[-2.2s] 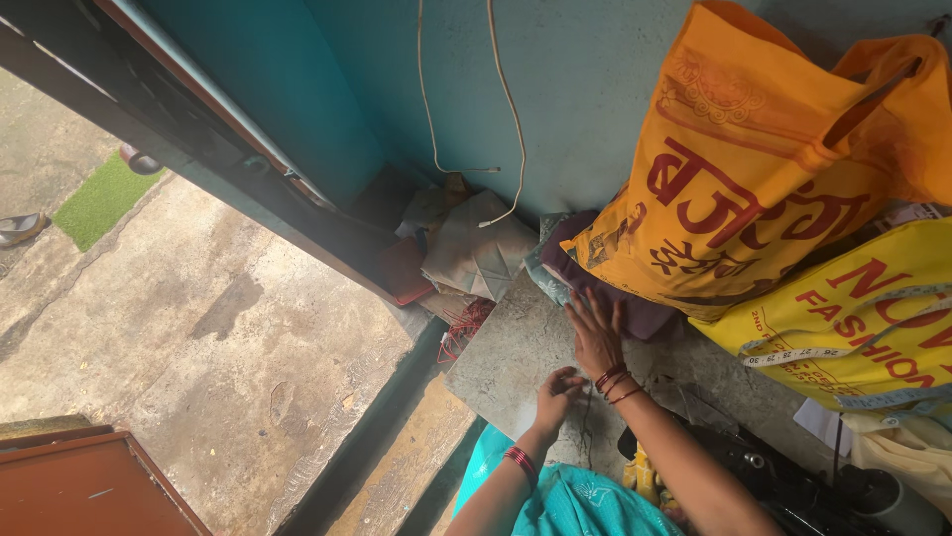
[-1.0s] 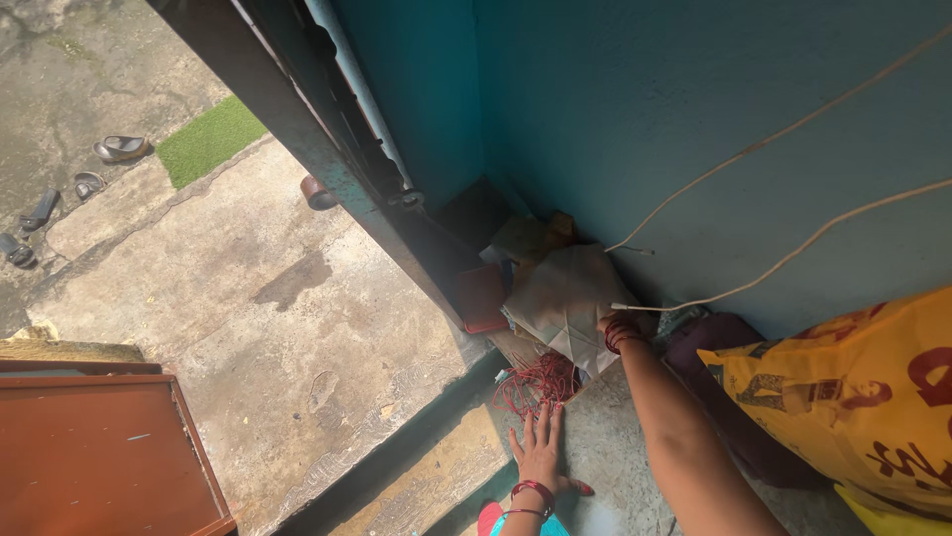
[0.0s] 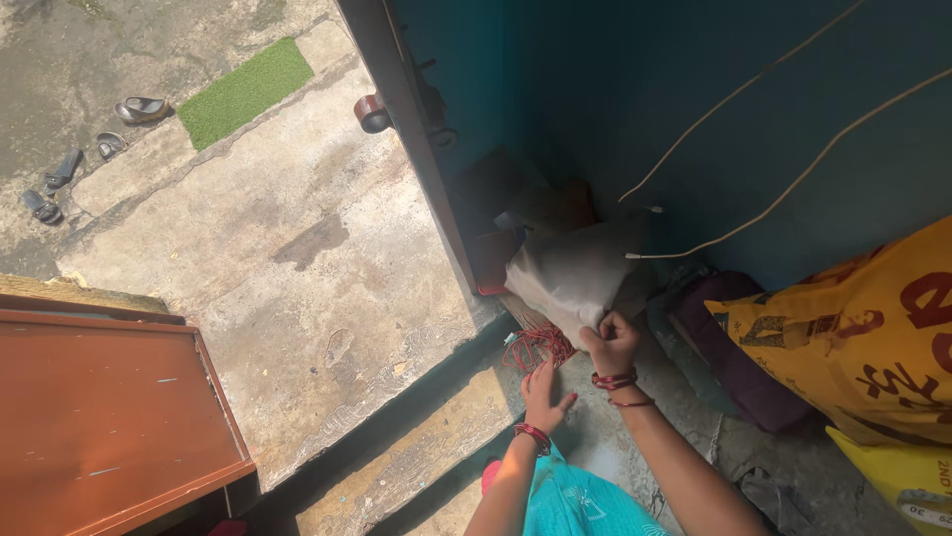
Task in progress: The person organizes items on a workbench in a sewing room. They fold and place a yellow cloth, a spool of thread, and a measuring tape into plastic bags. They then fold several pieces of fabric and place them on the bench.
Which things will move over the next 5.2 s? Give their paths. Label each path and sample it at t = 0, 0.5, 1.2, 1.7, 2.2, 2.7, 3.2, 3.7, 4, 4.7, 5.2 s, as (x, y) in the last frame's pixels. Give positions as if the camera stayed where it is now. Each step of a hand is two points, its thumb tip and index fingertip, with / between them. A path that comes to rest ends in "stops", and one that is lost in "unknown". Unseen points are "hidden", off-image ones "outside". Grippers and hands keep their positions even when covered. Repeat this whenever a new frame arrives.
white patterned fabric piece: (573, 278) (480, 387) (488, 507) (471, 525) (437, 530) outside outside outside outside outside outside
left hand: (591, 398)/(547, 346) (455, 407)/(474, 391) (403, 468)/(421, 435) (330, 507)/(361, 478) (328, 529)/(357, 485) outside/(444, 490) outside/(445, 520) outside outside outside outside
right hand: (586, 329)/(604, 339) (501, 529)/(496, 500) outside/(490, 518) (531, 532)/(511, 480) outside/(540, 494) (658, 523)/(656, 482) outside outside outside outside outside

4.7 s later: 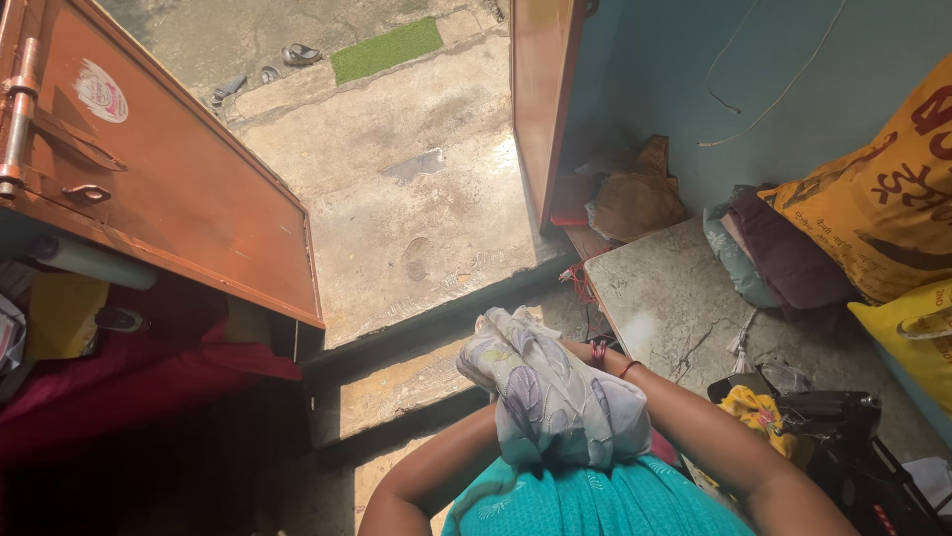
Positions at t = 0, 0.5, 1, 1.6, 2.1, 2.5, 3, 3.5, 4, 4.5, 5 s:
white patterned fabric piece: (550, 390) (560, 296) (562, 294) (538, 328) (544, 291) (568, 283) (549, 274) (500, 276) (504, 277) (518, 257) (525, 252)
left hand: (558, 363)/(592, 360) (477, 320)/(514, 309) (515, 307)/(515, 283) (518, 329)/(517, 296) (472, 292)/(459, 256) (498, 257)/(512, 256) (402, 198)/(399, 194) (325, 176)/(329, 169) (395, 167)/(387, 139) (499, 149)/(493, 98) (495, 138)/(489, 130)
right hand: (535, 352)/(517, 348) (583, 297)/(553, 241) (595, 305)/(553, 263) (567, 261)/(565, 237) (608, 186)/(603, 173) (590, 189)/(578, 178) (630, 155)/(618, 143) (605, 109)/(595, 95) (561, 90)/(564, 99) (500, 132)/(492, 132) (523, 145)/(535, 109)

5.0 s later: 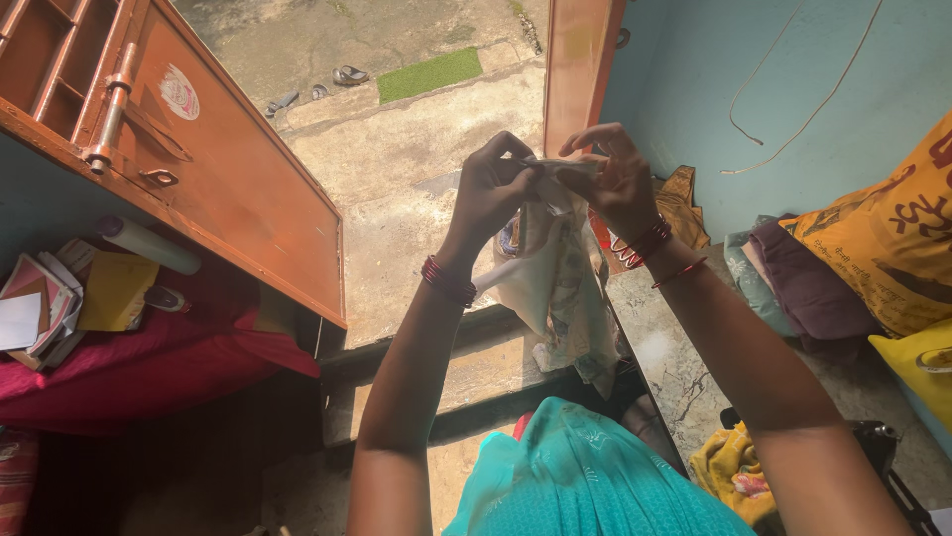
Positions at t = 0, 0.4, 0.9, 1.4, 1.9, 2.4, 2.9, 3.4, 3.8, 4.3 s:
white patterned fabric piece: (553, 275) (543, 260) (517, 269) (511, 281) (511, 284) (532, 267) (539, 256) (544, 251) (540, 267) (554, 264)
left hand: (537, 170)/(532, 163) (512, 134)/(506, 127) (470, 148)/(469, 127) (453, 162)/(451, 141) (451, 173)/(446, 153) (435, 161)/(429, 147) (519, 161)/(508, 156) (508, 156)/(495, 150) (462, 153)/(455, 145) (471, 159)/(464, 151)
right hand: (562, 178)/(575, 148) (575, 234)/(580, 206) (534, 323)/(528, 304) (528, 310)/(532, 294) (551, 289)/(550, 278) (614, 253)/(625, 239) (533, 304)/(521, 291) (528, 282)/(538, 271) (625, 255)/(630, 247) (637, 260)/(638, 246)

